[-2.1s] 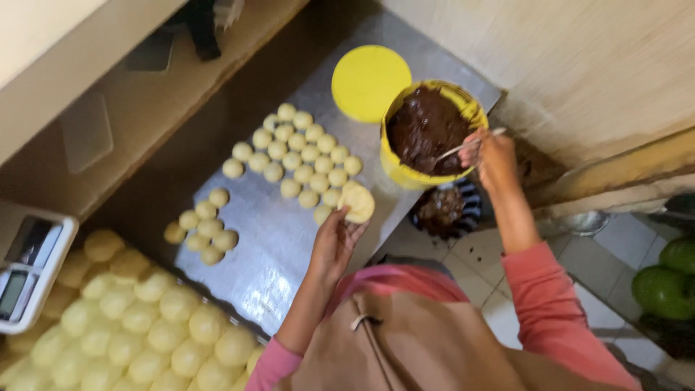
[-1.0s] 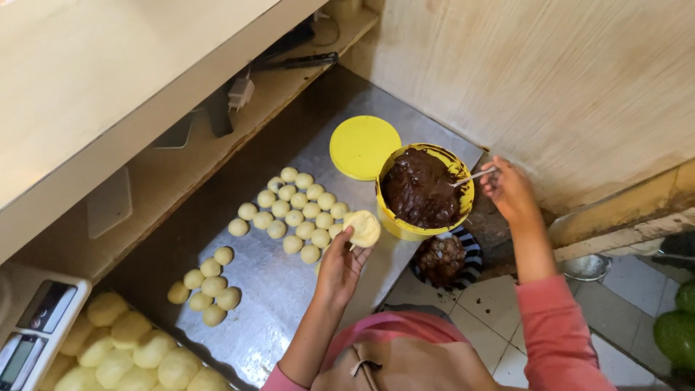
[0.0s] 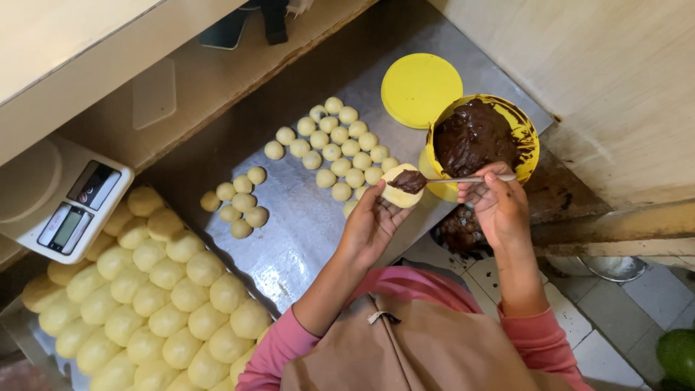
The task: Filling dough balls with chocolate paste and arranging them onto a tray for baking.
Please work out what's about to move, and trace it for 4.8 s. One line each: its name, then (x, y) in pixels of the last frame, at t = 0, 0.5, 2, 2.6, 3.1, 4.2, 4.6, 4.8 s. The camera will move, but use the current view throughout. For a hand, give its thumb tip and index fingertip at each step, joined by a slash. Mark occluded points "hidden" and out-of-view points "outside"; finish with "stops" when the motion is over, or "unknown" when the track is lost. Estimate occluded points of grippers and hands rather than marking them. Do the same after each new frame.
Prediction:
metal spoon: (451, 180) (468, 195) (499, 184) stops
small dough ball: (403, 186) (404, 202) (418, 214) (374, 252) (292, 315) (268, 384) (266, 366) (232, 388)
left hand: (378, 183)/(397, 180) (380, 190)/(399, 190) (427, 242)/(402, 181) (371, 270)/(357, 269) (300, 349)/(290, 348) outside outside/(243, 390) outside
right hand: (491, 176)/(483, 174) (504, 178)/(494, 180) (443, 234)/(454, 194) (397, 241)/(386, 235) (292, 289)/(282, 268) (288, 383)/(259, 369) (293, 359)/(270, 331) (272, 387)/(228, 349)

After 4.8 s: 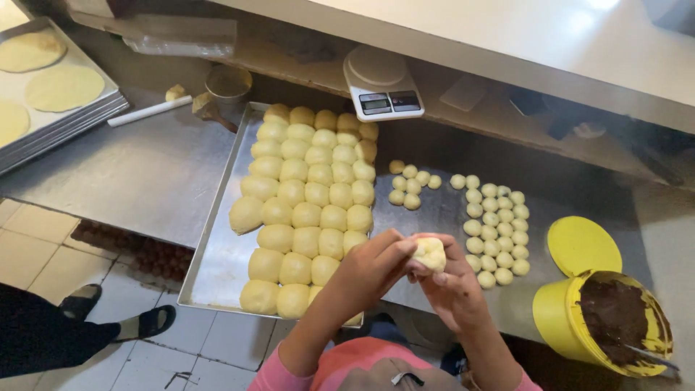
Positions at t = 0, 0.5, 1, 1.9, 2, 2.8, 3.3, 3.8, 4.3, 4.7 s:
small dough ball: (428, 255) (451, 266) (451, 280) (311, 238) (298, 236) (313, 234) (362, 220) (414, 240) (418, 255) (416, 266)
left hand: (413, 266)/(417, 247) (443, 286)/(433, 269) (448, 300)/(466, 261) (304, 265)/(298, 249) (284, 263)/(280, 250) (294, 252)/(291, 244) (360, 250)/(354, 238) (400, 252)/(402, 238) (416, 278)/(416, 251) (409, 277)/(411, 270)
right hand: (437, 282)/(426, 240) (461, 267)/(450, 255) (448, 285)/(427, 257) (330, 232)/(310, 216) (323, 231)/(295, 214) (326, 232)/(308, 208) (383, 217)/(356, 213) (435, 241)/(411, 221) (442, 252)/(411, 243) (443, 249)/(405, 263)

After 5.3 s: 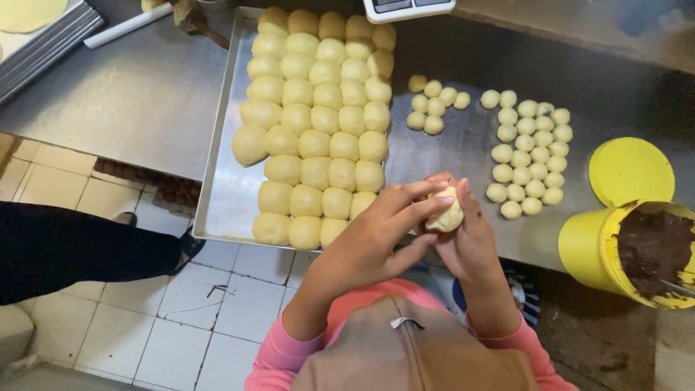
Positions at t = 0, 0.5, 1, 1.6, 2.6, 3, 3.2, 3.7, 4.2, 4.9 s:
small dough ball: (444, 211) (453, 216) (477, 217) (465, 218) (470, 184) (387, 168) (378, 168) (386, 167) (434, 147) (449, 169)
left hand: (438, 235)/(453, 198) (441, 218)/(460, 215) (476, 239)/(486, 207) (466, 227)/(481, 205) (446, 216)/(457, 203) (375, 198)/(367, 193) (369, 212)/(363, 212) (373, 198)/(373, 201) (428, 191)/(435, 176) (443, 186)/(447, 175)
right hand: (470, 176)/(432, 190) (498, 199)/(434, 197) (496, 223)/(469, 195) (490, 213)/(453, 193) (491, 146)/(466, 155) (408, 134)/(386, 141) (395, 132)/(376, 143) (389, 123)/(384, 149) (445, 107)/(430, 122) (473, 164)/(451, 144)

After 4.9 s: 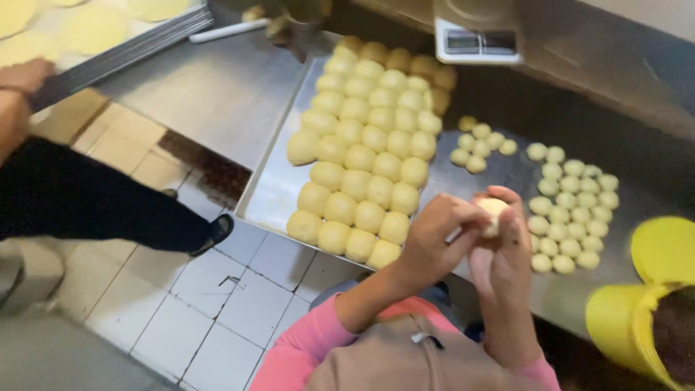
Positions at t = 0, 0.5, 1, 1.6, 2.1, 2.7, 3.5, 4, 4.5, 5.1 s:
small dough ball: (491, 214) (483, 238) (496, 235) (468, 247) (447, 257) (462, 219) (503, 195) (522, 184) stops
small dough ball: (508, 147) (508, 147) (508, 147) (508, 147) (508, 147) (508, 147) (508, 147) (552, 135) (503, 207) (385, 216)
left hand: (483, 228)/(490, 218) (493, 241)/(494, 234) (503, 248)/(510, 238) (450, 191)/(506, 196) (445, 178)/(503, 177) (439, 191)/(462, 197) (428, 190)/(440, 187) (436, 185)/(446, 179) (493, 211)/(489, 204) (379, 206)/(389, 199)
right hand: (515, 215)/(496, 194) (515, 227)/(489, 218) (524, 220)/(510, 221) (434, 257)/(443, 241) (451, 262)/(452, 242) (489, 206)/(480, 192) (509, 165)/(526, 147) (557, 137)/(548, 132) (500, 225)/(493, 209) (568, 67)/(583, 28)

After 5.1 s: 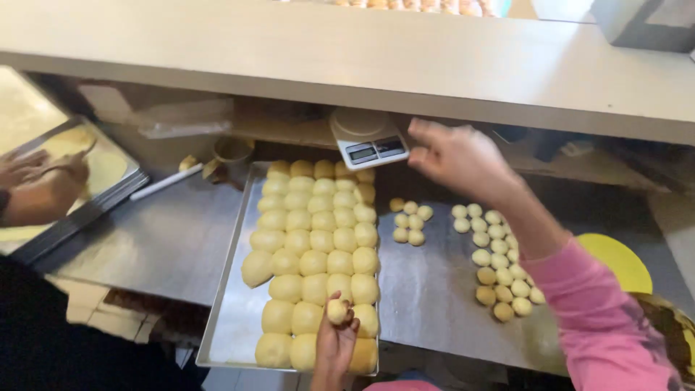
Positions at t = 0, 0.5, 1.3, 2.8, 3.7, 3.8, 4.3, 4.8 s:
small dough ball: (338, 312) (272, 347) (522, 309) (524, 322) (522, 325) (526, 327) stops
left hand: (330, 304)/(338, 293) (261, 351)/(266, 329) (528, 315)/(525, 311) (533, 316)/(520, 300) (530, 320)/(516, 306) (533, 322)/(516, 306) (527, 325)/(528, 329) (537, 330)/(531, 315)
right hand: (414, 157)/(415, 126) (413, 49)/(409, 29) (538, 309)/(527, 304) outside/(692, 384) outside outside outside outside

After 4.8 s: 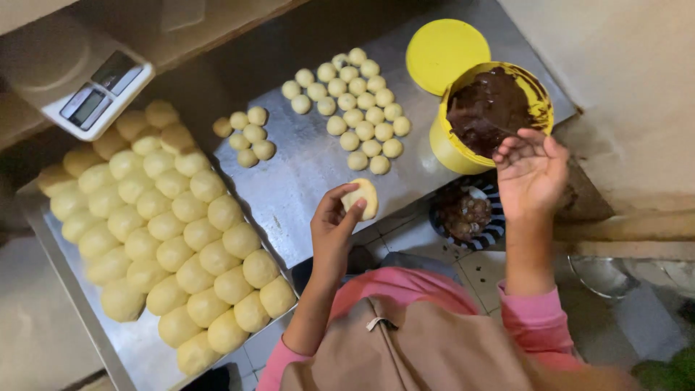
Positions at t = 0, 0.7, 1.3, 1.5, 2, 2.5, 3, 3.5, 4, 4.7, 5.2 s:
metal spoon: (508, 133) (367, 197) (387, 195) (445, 186) (532, 140) (536, 143) (529, 146) (525, 139) (515, 130) (556, 152) (670, 238)
small dough ball: (361, 199) (321, 209) (323, 219) (296, 208) (307, 209) (302, 211) (301, 210) (297, 214) (297, 214) (326, 202) (439, 201)
left hand: (361, 202)/(353, 187) (341, 230)/(311, 190) (328, 243)/(311, 198) (301, 228)/(285, 191) (306, 226)/(297, 193) (301, 227)/(293, 195) (301, 227)/(293, 194) (296, 229)/(289, 199) (298, 229)/(290, 198) (324, 216)/(323, 186) (431, 213)/(437, 185)
right hand: (555, 139)/(528, 130) (408, 179)/(399, 178) (422, 177)/(413, 178) (486, 174)/(475, 171) (555, 145)/(543, 141) (558, 144)/(548, 140) (547, 147)/(538, 144) (542, 137)/(532, 136) (536, 125)/(524, 126) (585, 157)/(572, 153) outside

